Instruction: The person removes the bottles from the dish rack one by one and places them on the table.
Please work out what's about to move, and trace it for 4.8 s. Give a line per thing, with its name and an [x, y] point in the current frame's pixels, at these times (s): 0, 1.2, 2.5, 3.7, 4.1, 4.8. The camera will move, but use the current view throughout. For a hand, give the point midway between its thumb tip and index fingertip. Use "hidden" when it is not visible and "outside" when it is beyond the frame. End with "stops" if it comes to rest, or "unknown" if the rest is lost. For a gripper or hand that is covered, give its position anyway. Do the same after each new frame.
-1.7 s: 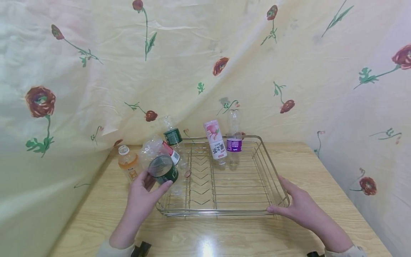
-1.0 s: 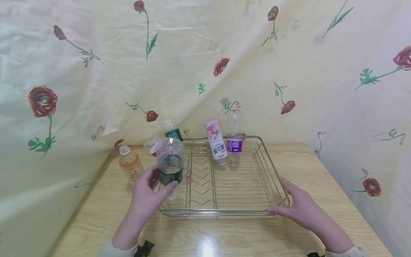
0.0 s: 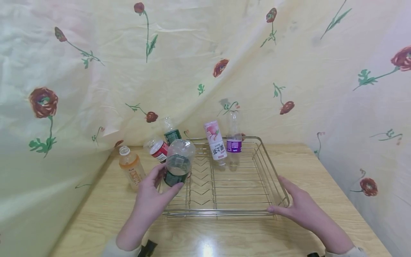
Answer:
clear plastic bottle with dark green floral label: [178, 168] [190, 169] [200, 176] [208, 180] [211, 182] [215, 186]
left hand: [183, 174] [194, 174] [203, 179] [212, 183] [215, 184] [220, 188]
right hand: [281, 191] [278, 181] [261, 179] [240, 182] [234, 184] [229, 189]

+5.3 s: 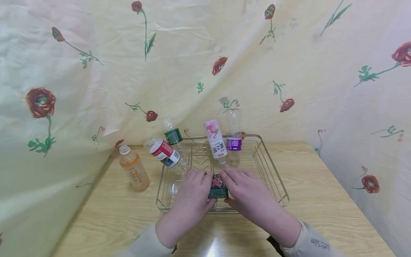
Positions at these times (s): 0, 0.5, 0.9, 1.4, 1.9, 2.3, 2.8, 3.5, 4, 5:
clear plastic bottle with dark green floral label: [218, 186] [219, 186] [221, 184] [223, 181] [231, 176] [235, 174] [242, 168] [253, 164] [256, 162] [278, 157]
left hand: [221, 186] [222, 185] [221, 182] [217, 179] [209, 176] [204, 178] [200, 179] [191, 183] [187, 185] [178, 188]
right hand: [230, 188] [231, 187] [234, 185] [237, 182] [245, 179] [250, 177] [258, 172] [267, 169] [271, 168] [290, 165]

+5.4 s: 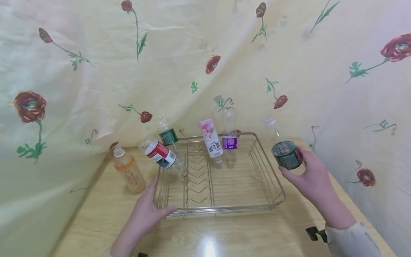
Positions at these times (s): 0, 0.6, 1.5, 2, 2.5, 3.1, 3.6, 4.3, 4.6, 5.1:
clear plastic bottle with dark green floral label: [284, 151] [292, 151] [293, 155] [294, 159] [293, 161] [291, 162] stops
right hand: [294, 159] [300, 155] [299, 161] [297, 166] [296, 168] [294, 170] [293, 171] [305, 166] [306, 162] [310, 157]

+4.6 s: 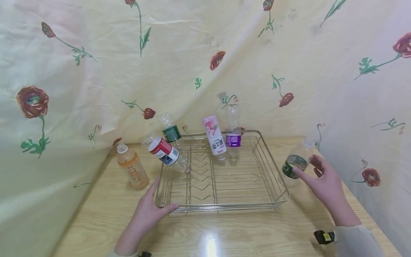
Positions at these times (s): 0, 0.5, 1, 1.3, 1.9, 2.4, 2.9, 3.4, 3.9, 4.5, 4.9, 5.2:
right hand: [312, 161] [316, 157] [319, 153] [321, 151] [318, 147] [313, 145] [302, 144] [289, 145] [281, 142] [272, 139] [267, 137] [263, 135]

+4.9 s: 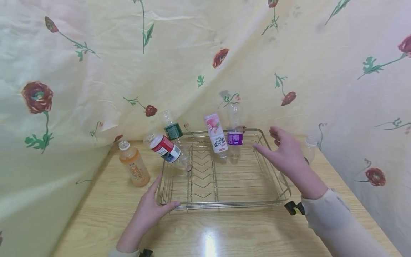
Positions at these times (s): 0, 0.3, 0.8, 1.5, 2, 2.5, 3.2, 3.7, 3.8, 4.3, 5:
right hand: [270, 136] [266, 134] [262, 134] [254, 135] [252, 135] [249, 136] [243, 136] [241, 138] stops

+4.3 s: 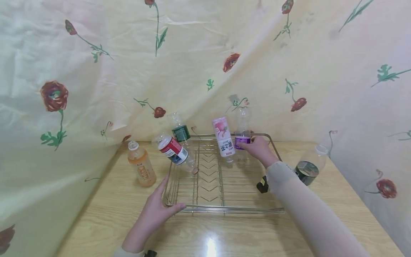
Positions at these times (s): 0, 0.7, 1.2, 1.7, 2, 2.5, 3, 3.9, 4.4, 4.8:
clear plastic bottle with purple label: [243, 136] [243, 137] [246, 135] [245, 137] [245, 137] [249, 134] [250, 135] [252, 131] [257, 129] [258, 128]
right hand: [249, 144] [248, 143] [251, 140] [248, 143] [249, 143] [255, 141] [255, 141] [259, 142] [263, 138] [263, 136]

